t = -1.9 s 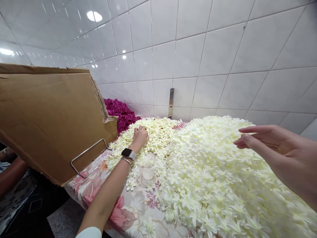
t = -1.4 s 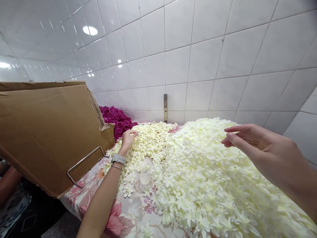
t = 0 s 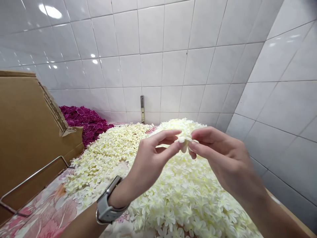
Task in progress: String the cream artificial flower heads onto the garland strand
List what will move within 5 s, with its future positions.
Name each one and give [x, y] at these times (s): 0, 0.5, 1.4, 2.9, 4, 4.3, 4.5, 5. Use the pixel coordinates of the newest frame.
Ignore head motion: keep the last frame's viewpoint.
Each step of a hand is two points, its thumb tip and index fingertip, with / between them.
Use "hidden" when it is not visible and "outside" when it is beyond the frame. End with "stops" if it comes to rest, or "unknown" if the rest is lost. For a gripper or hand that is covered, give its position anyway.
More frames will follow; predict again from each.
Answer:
cream artificial flower head stack: [185, 141] [178, 142] [174, 140] [173, 143] stops
cream artificial flower head: hidden hidden hidden [189, 135] [191, 135] [188, 132] [195, 132] [192, 135]
left hand: [183, 145]/[186, 141] [182, 142]/[184, 147] [176, 139]/[175, 145] stops
right hand: [187, 144]/[186, 146] [179, 145]/[181, 145] [177, 142]/[176, 141] [184, 135]/[183, 136] [186, 132]/[186, 131] [186, 133]/[189, 133] [185, 135]/[186, 131] [185, 135]/[191, 134]

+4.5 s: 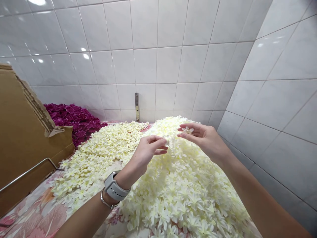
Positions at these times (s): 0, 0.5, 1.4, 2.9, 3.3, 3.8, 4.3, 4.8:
cream artificial flower head: [188, 130] [185, 133] [178, 144] hidden hidden [183, 132] [188, 131] [183, 131]
left hand: [171, 139]/[170, 145] [169, 139]/[169, 144] [176, 142]/[176, 146] [176, 142]/[174, 148] [173, 140]/[171, 144] stops
right hand: [178, 133]/[179, 129] [179, 133]/[185, 132] [175, 144]/[176, 145] [171, 145]/[175, 148] [171, 145]/[171, 142] [179, 133]/[177, 132] [179, 131]/[177, 128] [181, 132]/[180, 130]

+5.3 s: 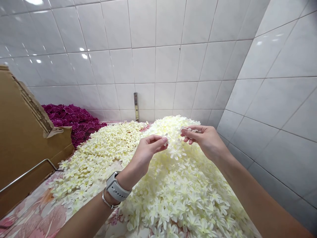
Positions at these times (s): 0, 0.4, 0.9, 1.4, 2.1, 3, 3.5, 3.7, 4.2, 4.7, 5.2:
cream artificial flower head stack: [166, 139] [165, 139] [166, 139] [166, 140] [166, 140] [161, 131] [162, 132] [163, 132] [170, 140] [174, 137] [168, 135]
cream artificial flower head: [185, 130] [189, 128] [187, 129] [193, 128] [195, 127] [187, 130] [186, 131] [180, 128] hidden hidden hidden
left hand: [170, 139]/[168, 145] [171, 138]/[168, 144] [170, 139]/[168, 144] [170, 138]/[168, 144] [171, 139]/[169, 144] [164, 127]/[163, 131] [165, 128]/[164, 133] [166, 129]/[165, 133] [175, 137]/[174, 141] [177, 137]/[176, 142] [172, 134]/[170, 138]
right hand: [179, 131]/[180, 132] [181, 129]/[181, 131] [183, 130]/[180, 127] [180, 130]/[184, 134] [182, 128]/[183, 134] [183, 130]/[180, 130] [180, 130]/[182, 135] [180, 129]/[182, 133] [185, 128]/[181, 126] [176, 139]/[176, 140] [174, 134]/[173, 134]

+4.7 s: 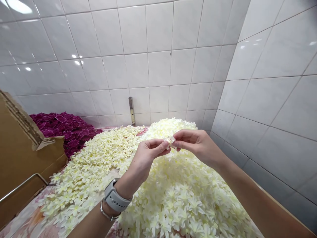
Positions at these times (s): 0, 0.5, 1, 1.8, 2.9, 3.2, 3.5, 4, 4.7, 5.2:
cream artificial flower head stack: [170, 141] [164, 140] [164, 140] [163, 140] [164, 141] [165, 141] [165, 141] [165, 141] [166, 141] [169, 142]
cream artificial flower head: hidden [174, 138] [175, 133] [181, 133] [185, 131] [189, 134] [188, 130] hidden hidden hidden
left hand: [173, 142]/[173, 147] [168, 139]/[166, 143] [168, 139]/[166, 143] [168, 138]/[165, 143] [169, 139]/[167, 144] [168, 139]/[167, 144] [168, 140]/[167, 144] [168, 139]/[166, 144] [171, 141]/[169, 146] [172, 141]/[174, 147]
right hand: [172, 144]/[173, 144] [171, 139]/[169, 138] [174, 135]/[173, 136] [178, 133]/[180, 135] [180, 131]/[183, 135] [183, 125]/[184, 133] [185, 129]/[183, 127] [183, 126]/[184, 131] [177, 138]/[178, 140] [170, 145]/[170, 145]

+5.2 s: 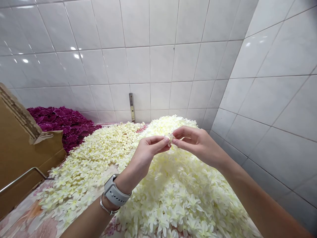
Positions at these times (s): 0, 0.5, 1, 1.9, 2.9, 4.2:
left hand: [173, 139]/[174, 144] [171, 137]/[169, 143] [170, 137]/[169, 142] [170, 136]/[167, 142] [169, 137]/[168, 142] [172, 139]/[171, 143]
right hand: [171, 142]/[171, 142] [173, 136]/[181, 139] [178, 131]/[178, 132] [180, 129]/[180, 133] [181, 128]/[183, 128] [175, 134]/[174, 137]

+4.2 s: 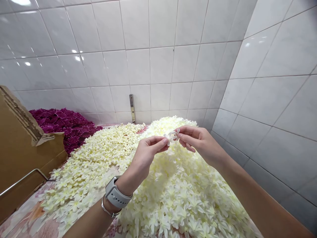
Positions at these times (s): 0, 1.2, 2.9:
left hand: [172, 140]/[172, 144] [168, 137]/[168, 140] [124, 133]/[125, 131]
right hand: [175, 135]/[175, 138] [184, 127]/[187, 124] unknown

